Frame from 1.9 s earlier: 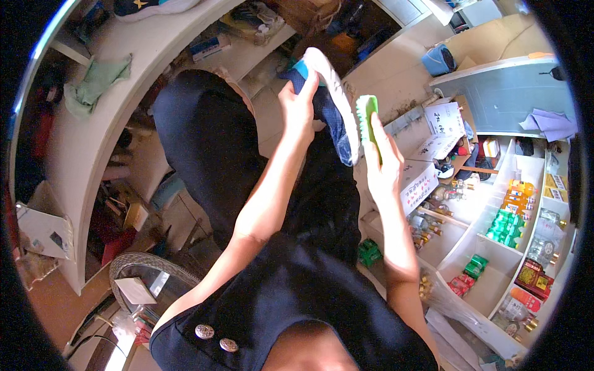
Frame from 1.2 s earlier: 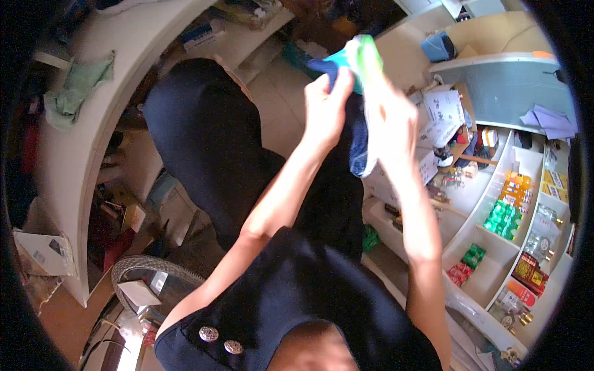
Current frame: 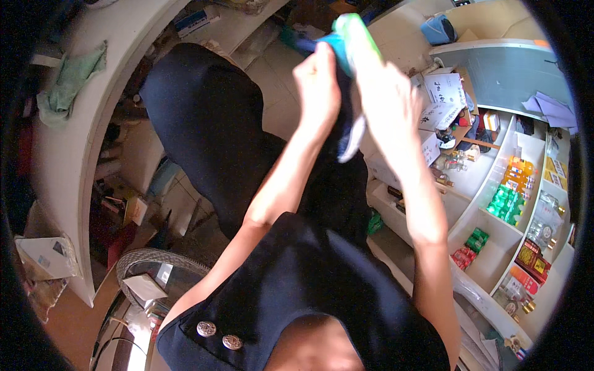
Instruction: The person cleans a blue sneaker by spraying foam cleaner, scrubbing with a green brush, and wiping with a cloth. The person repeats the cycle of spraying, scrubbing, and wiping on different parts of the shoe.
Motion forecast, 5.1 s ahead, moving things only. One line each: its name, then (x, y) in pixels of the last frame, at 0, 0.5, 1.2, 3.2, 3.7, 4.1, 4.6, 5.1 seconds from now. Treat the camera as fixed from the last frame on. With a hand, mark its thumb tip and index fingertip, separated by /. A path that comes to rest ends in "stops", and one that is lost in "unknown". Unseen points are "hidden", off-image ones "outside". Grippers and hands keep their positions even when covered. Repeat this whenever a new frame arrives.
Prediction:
blue sneaker with white sole: (345, 93) (355, 52) (335, 55) (377, 18) (350, 33) (367, 68) (342, 44) (327, 36)
green scrubbing brush: (358, 44) (389, 12) (384, 58) (364, 69) (376, 74) (382, 1) outside outside
left hand: (323, 44)/(340, 73) (352, 54)/(350, 76) (350, 57)/(368, 57) (319, 40)/(354, 34) (329, 41)/(348, 36) (358, 66)/(366, 61) (333, 56)/(348, 48) (332, 50)/(339, 42)
right hand: (363, 78)/(368, 63) (393, 35)/(397, 12) (373, 84)/(385, 55) (387, 94)/(403, 59) (378, 94)/(389, 64) (391, 34)/outside outside unknown

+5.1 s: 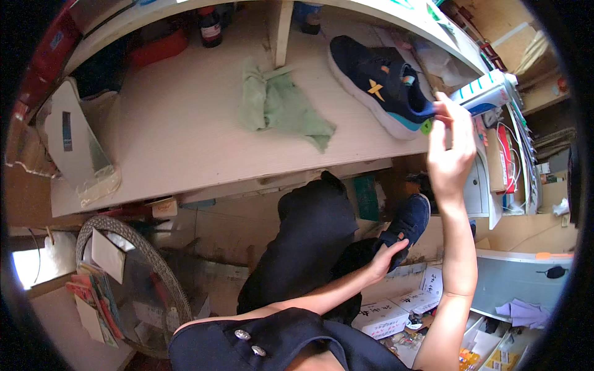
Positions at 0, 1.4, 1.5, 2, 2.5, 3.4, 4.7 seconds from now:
blue sneaker with white sole: (407, 227) (412, 246) (408, 243) (406, 244) (409, 245) (425, 246) (421, 263)
pale green cloth: (281, 106) (402, 282) (386, 297) (425, 245) (434, 278) (432, 266) (442, 300)
left hand: (405, 241)/(409, 234) (401, 240)/(414, 242) (399, 234)/(414, 236) (402, 237)/(413, 237) (406, 234)/(413, 233) (414, 268)/(417, 253) (409, 275)/(413, 268)
right hand: (431, 126)/(436, 91) (393, 296)/(401, 290) (385, 304)/(389, 298) (412, 266)/(425, 256) (429, 287)/(443, 281) (425, 266)/(448, 257) (447, 302)/(452, 293)

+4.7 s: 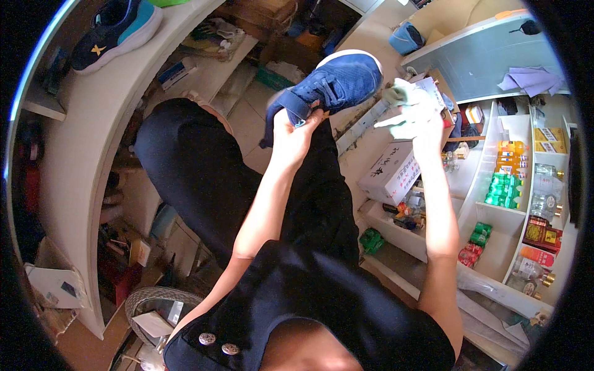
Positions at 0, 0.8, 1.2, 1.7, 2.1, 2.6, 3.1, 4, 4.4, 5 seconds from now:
blue sneaker with white sole: (325, 91) (318, 115) (291, 139) (317, 113) (314, 116) (324, 118) (347, 141) (332, 108) (344, 130) (312, 99)
pale green cloth: (409, 107) (393, 78) (309, 95) (439, 90) (386, 70) (248, 143) (297, 117) (398, 83) (308, 103) (403, 120)
left hand: (325, 113)/(322, 103) (333, 128)/(329, 107) (329, 141)/(326, 123) (327, 126)/(323, 106) (332, 126)/(330, 108) (343, 139)/(344, 117) (351, 170)/(357, 162) (336, 150)/(343, 130) (345, 158)/(350, 147) (319, 129)/(318, 100)
right hand: (415, 105)/(411, 91) (383, 81)/(376, 70) (304, 113)/(293, 96) (444, 96)/(444, 77) (395, 95)/(386, 59) (249, 166)/(234, 150) (289, 125)/(314, 112) (404, 125)/(396, 80) (312, 106)/(317, 104) (425, 115)/(410, 103)

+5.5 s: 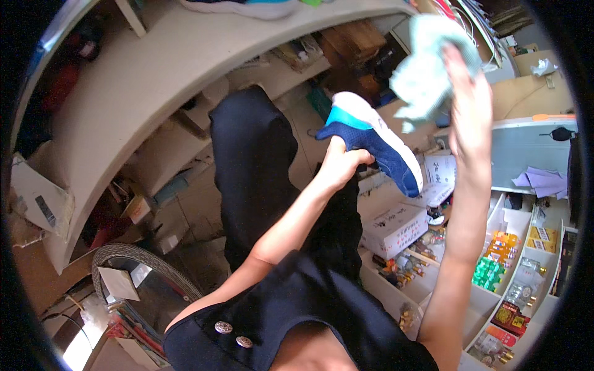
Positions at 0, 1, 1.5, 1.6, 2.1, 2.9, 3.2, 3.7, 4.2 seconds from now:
blue sneaker with white sole: (373, 139) (350, 127) (361, 119) (364, 120) (368, 135) (369, 147) (366, 144) (368, 139) (360, 132)
pale green cloth: (429, 67) (163, 37) stops
white and blue spray can: hidden outside outside outside (445, 177) (430, 189) (431, 188) (434, 184) outside
left hand: (372, 158)/(369, 130) (375, 150)/(364, 118) (356, 141)/(363, 121) (358, 139)/(365, 123) (383, 156)/(385, 142) (392, 170)/(386, 152) (386, 168)/(382, 149) (384, 160)/(380, 148) (370, 147)/(372, 146)
right hand: (455, 61)/(439, 46) (386, 78)/(384, 84) outside unknown

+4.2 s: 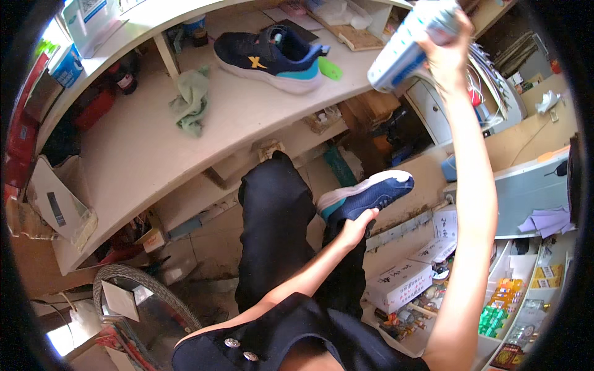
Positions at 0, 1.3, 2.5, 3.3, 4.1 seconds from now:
blue sneaker with white sole: (366, 197) (363, 190) (376, 193) (378, 198) (372, 192)
green scrubbing brush: (329, 69) (329, 69) (329, 69) hidden (325, 42)
white and blue spray can: (410, 45) (375, 28) (365, 33) stops
dark navy sneaker with yellow logo: (269, 58) (269, 58) (269, 58) (276, 59) (241, 66)
left hand: (374, 211)/(375, 209) (368, 207)/(372, 205) (376, 210)/(382, 211) (384, 213)/(388, 213) (373, 210)/(375, 209)
right hand: (415, 33)/(447, 10) (389, 1)/outside (410, 160)/(411, 139) (299, 54)/(317, 27) (349, 66)/(340, 49)

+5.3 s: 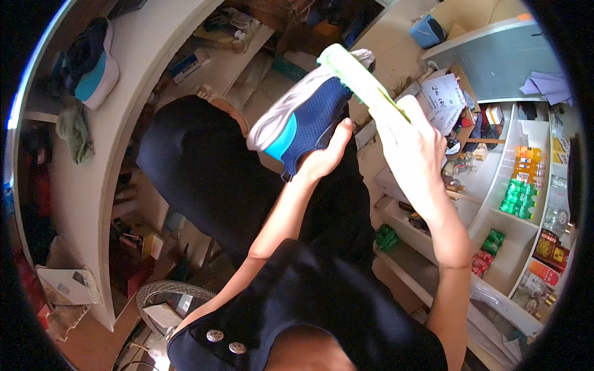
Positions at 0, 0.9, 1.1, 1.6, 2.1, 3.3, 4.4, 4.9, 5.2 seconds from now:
blue sneaker with white sole: (308, 113) (317, 114) (324, 116) (306, 109) (304, 112) (308, 116) (308, 110) (328, 125) (328, 132)
green scrubbing brush: (357, 79) (378, 69) (375, 65) (400, 63) (399, 68) (384, 68) (423, 73) (374, 86) (351, 88)
left hand: (351, 122)/(339, 94) (351, 128)/(340, 108) (349, 130)/(344, 113) (336, 122)/(332, 113) (343, 126)/(341, 113) (341, 124)/(340, 117) (339, 121)/(337, 98) (325, 112)/(349, 101) (332, 116)/(355, 105)
right hand: (379, 115)/(379, 101) (418, 90)/(412, 82) (417, 83)/(410, 76) (426, 82)/(422, 73) (424, 91)/(420, 81) (423, 87)/(416, 76) (435, 101)/(435, 89) (393, 102)/(397, 94) (384, 104)/(380, 94)

